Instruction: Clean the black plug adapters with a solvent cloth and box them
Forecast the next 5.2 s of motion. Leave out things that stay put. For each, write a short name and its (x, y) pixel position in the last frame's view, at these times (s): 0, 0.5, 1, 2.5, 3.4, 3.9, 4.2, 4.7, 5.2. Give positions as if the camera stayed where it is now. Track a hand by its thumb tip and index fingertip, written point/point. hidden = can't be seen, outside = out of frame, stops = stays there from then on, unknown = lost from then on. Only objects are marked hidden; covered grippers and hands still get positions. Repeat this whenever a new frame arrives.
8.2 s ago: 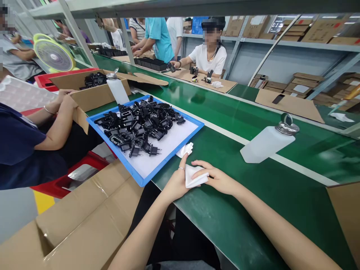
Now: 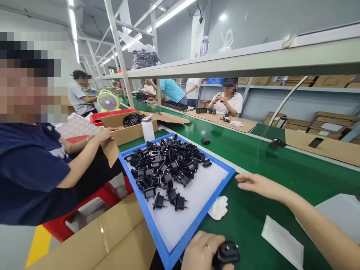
folded white cloth: (282, 241) (282, 241) (282, 241) (282, 241) (254, 225) (265, 225) (257, 247) (286, 264) (281, 244)
black adapter body: (226, 256) (222, 253) (219, 249) (220, 244) stops
black two-pin plug cap: (228, 251) (225, 247) (223, 243) (221, 240) stops
black adapter body: (206, 141) (210, 143) (225, 158) (247, 243) (242, 238) (243, 239) (243, 248) (244, 240) (244, 242)
right hand: (238, 183)/(233, 178) (206, 145)/(214, 141) (222, 165)/(225, 151) (259, 229)/(261, 206) (256, 230)/(262, 231) (265, 228)/(271, 230) (266, 259)/(268, 258) (279, 247)/(288, 250) (288, 247)/(289, 246)

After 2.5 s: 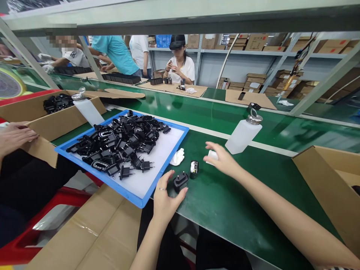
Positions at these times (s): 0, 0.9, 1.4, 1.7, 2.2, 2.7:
folded white cloth: (213, 156) (198, 157) (204, 155) (200, 169) (213, 168) (212, 160)
left hand: (182, 187)/(173, 172) (207, 187)/(201, 171) (205, 186)/(201, 172) stops
right hand: (202, 159)/(203, 146) (200, 160)/(202, 159) (204, 156)/(208, 156) (206, 172)/(205, 171) (210, 162)/(214, 161) (216, 160)/(215, 159)

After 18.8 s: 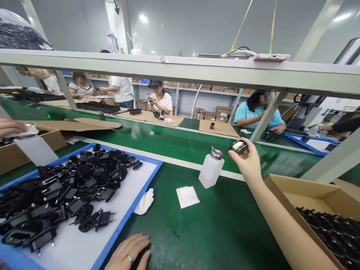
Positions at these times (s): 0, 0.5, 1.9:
folded white cloth: (187, 197) (187, 197) (167, 219)
black adapter body: (240, 147) (140, 232) outside
left hand: (148, 253)/(150, 239) (152, 230)/(146, 211) outside/(123, 261)
right hand: (228, 151)/(236, 138) (163, 214)/(158, 184) (158, 223)/(162, 218)

